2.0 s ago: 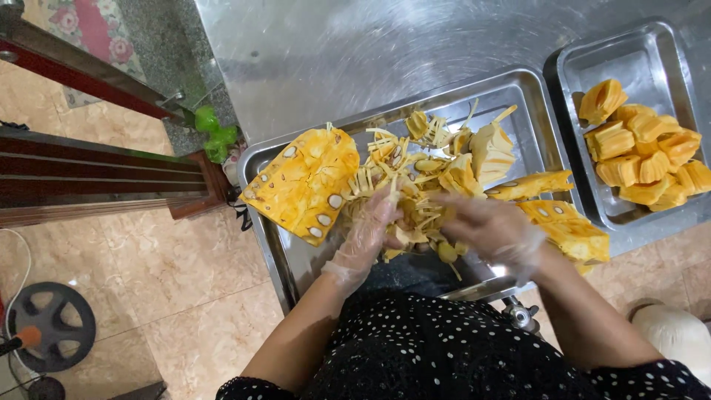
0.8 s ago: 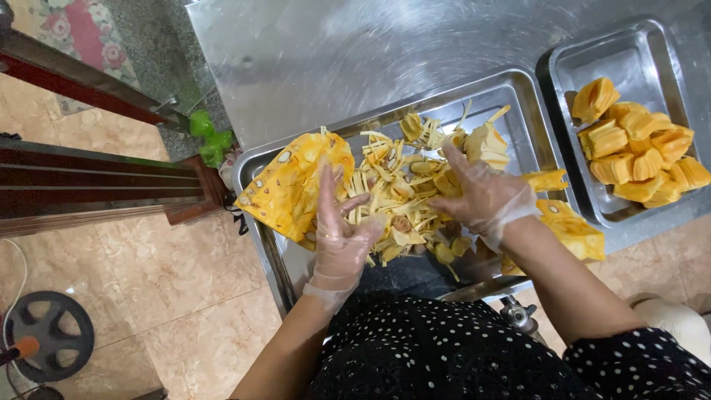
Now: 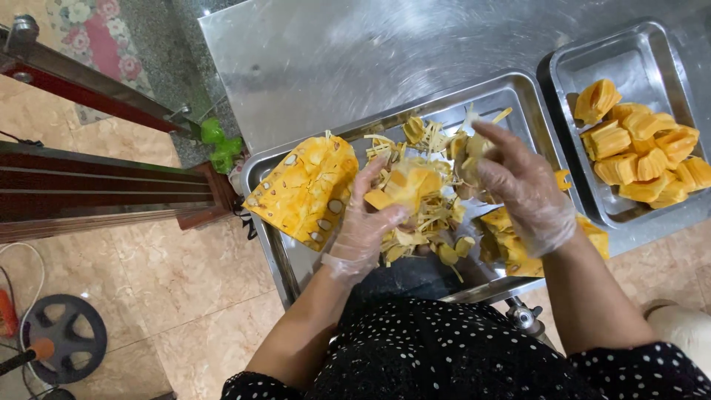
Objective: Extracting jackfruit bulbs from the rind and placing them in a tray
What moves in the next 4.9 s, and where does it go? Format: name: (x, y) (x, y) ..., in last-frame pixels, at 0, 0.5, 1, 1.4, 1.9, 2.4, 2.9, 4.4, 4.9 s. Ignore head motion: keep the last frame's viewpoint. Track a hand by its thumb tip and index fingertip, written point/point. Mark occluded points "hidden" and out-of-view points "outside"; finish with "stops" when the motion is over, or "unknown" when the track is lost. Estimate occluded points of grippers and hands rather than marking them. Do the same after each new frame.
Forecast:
jackfruit bulb with pale fibres: (402, 189) (393, 200) (384, 205) (383, 209) (383, 210) (384, 214) (381, 213) (372, 216) (379, 204)
orange jackfruit bulb cluster: hidden hidden hidden hidden hidden (418, 211) (422, 207) (446, 184) hidden
left hand: (406, 210)/(378, 157) (413, 219)/(367, 151) (399, 227)/(368, 161) (396, 233)/(374, 166) (398, 232)/(379, 173) (398, 233)/(386, 183) (401, 231)/(387, 191) (355, 200)/(389, 164) (351, 182)/(374, 161)
right hand: (475, 165)/(477, 126) (404, 187)/(394, 173) (401, 189)/(395, 174) (400, 191)/(397, 178) (403, 196)/(398, 188) (410, 239)/(401, 201) (414, 239)/(406, 203) (465, 166)/(444, 157) (432, 204)/(432, 186)

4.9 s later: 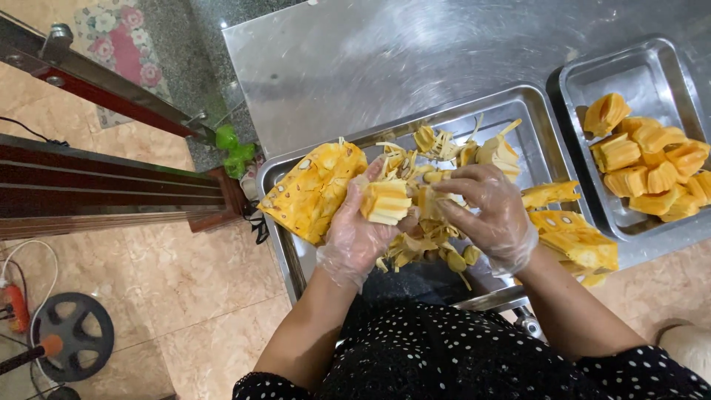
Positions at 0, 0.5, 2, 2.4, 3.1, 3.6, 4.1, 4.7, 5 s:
jackfruit bulb with pale fibres: (386, 202) (391, 204) (408, 195) (410, 204) (412, 213) (415, 225) (418, 232) (410, 230) (407, 226)
left hand: (359, 180)/(381, 161) (366, 189)/(379, 159) (399, 208)/(361, 148) (395, 209)/(369, 146) (407, 222)/(379, 153) (411, 234)/(382, 161) (422, 247)/(385, 153) (423, 253)/(396, 158) (425, 254)/(397, 155)
right hand: (437, 203)/(437, 185) (413, 209)/(417, 205) (440, 201)/(431, 162) (438, 214)/(427, 173) (440, 221)/(426, 177) (445, 221)/(428, 189) (443, 230)/(421, 199) (420, 236)/(419, 230) (420, 218)/(414, 221)

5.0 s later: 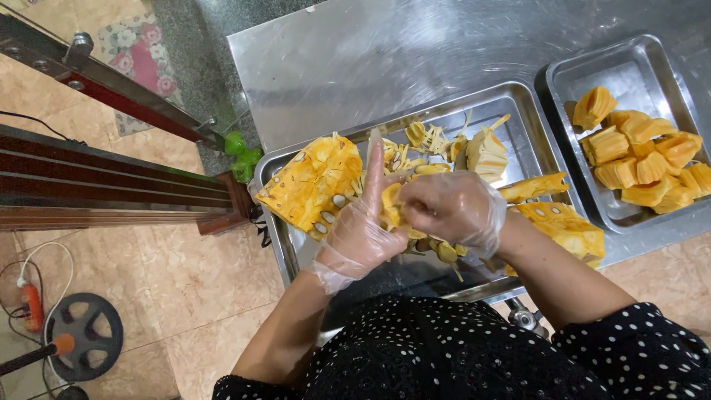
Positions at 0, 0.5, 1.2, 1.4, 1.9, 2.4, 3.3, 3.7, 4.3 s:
jackfruit bulb with pale fibres: (392, 208) (382, 188) (384, 188) (385, 190) (399, 199) (393, 184) (387, 194) (376, 193) (371, 182)
left hand: (407, 232)/(380, 137) (389, 215)/(328, 139) (388, 216)/(332, 143) (388, 217)/(332, 144) (400, 218)/(353, 137) (398, 210)/(371, 150) (403, 205)/(374, 157) (366, 204)/(368, 159) (354, 181)/(364, 161)
right hand: (407, 203)/(401, 206) (437, 166)/(438, 161) (412, 192)/(419, 192) (428, 196)/(408, 150) (419, 194)/(413, 162) (401, 190)/(408, 173) (421, 176)/(424, 162) (436, 168)/(424, 159) (424, 199)/(424, 161)

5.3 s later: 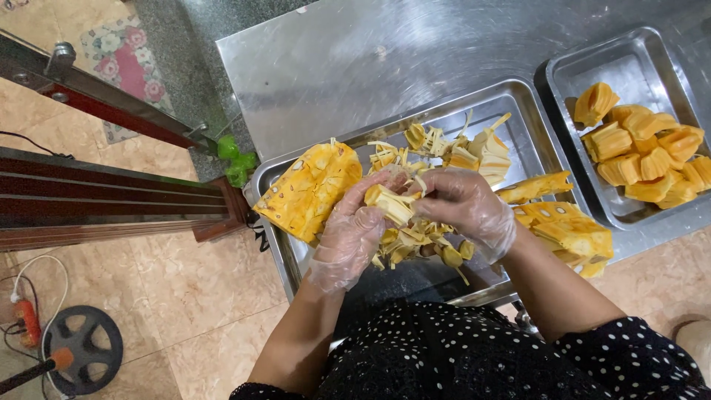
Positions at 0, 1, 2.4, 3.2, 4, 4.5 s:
jackfruit bulb with pale fibres: (389, 203) (387, 201) (393, 205) (371, 194) stops
left hand: (384, 207)/(385, 170) (404, 225)/(386, 169) (413, 225)/(399, 181) (363, 199)/(354, 171) (350, 193)/(357, 170) (356, 191)/(357, 166)
right hand: (408, 208)/(404, 200) (411, 200)/(403, 182) (413, 205)/(410, 199) (430, 189)/(429, 174) (460, 165)/(451, 155) (422, 198)/(415, 184)

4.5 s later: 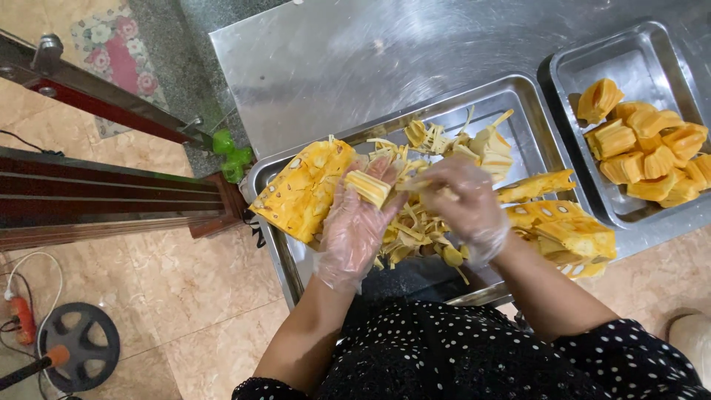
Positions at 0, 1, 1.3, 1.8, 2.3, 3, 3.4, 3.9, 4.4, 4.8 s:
jackfruit bulb with pale fibres: (368, 188) (383, 201) (388, 199) (382, 204) (391, 211) (366, 197) (351, 192) (377, 201) stops
left hand: (352, 185)/(353, 160) (377, 197)/(376, 171) (385, 199)/(381, 162) (400, 231)/(380, 171) (408, 244)/(393, 177) (387, 209)/(353, 152) (366, 202)/(332, 152) (392, 211)/(361, 149) (398, 214)/(367, 147) (394, 216)/(356, 147)
right hand: (419, 193)/(412, 178) (401, 204)/(399, 199) (407, 197)/(406, 180) (399, 212)/(403, 197) (400, 213)/(408, 211) (411, 214)/(413, 204) (438, 193)/(432, 177) (386, 196)/(388, 184) (399, 193)/(393, 184) (398, 189)/(394, 185)

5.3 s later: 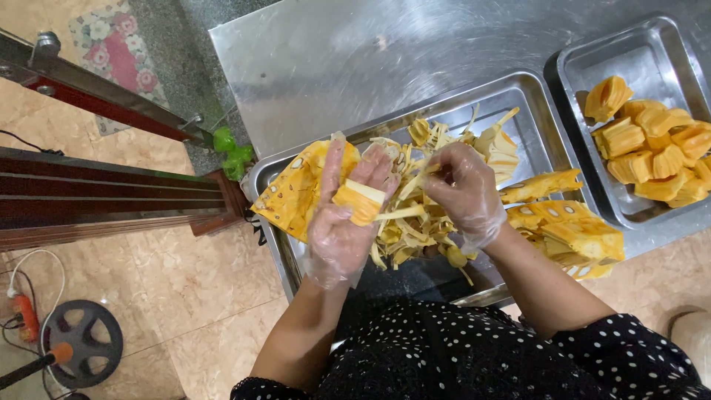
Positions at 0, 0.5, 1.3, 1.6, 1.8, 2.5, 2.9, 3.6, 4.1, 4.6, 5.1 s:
jackfruit bulb with pale fibres: (359, 202) (381, 208) (383, 213) (383, 213) (384, 215) (387, 219) (362, 205) (367, 197) (351, 193) (360, 192) (387, 198)
left hand: (350, 215)/(337, 141) (390, 229)/(367, 153) (393, 228)/(374, 153) (389, 232)/(368, 155) (393, 231)/(374, 153) (392, 237)/(378, 155) (364, 219)/(327, 139) (364, 205)/(331, 145) (315, 176)/(333, 147) (292, 184)/(322, 148) (322, 185)/(354, 157)
right hand: (426, 179)/(430, 166) (392, 208)/(393, 191) (392, 211)/(400, 204) (398, 214)/(399, 206) (398, 211)/(398, 207) (399, 214)/(401, 210) (426, 190)/(426, 180) (384, 224)/(393, 198) (396, 222)/(394, 189) (411, 214)/(408, 205) (433, 227)/(424, 167)

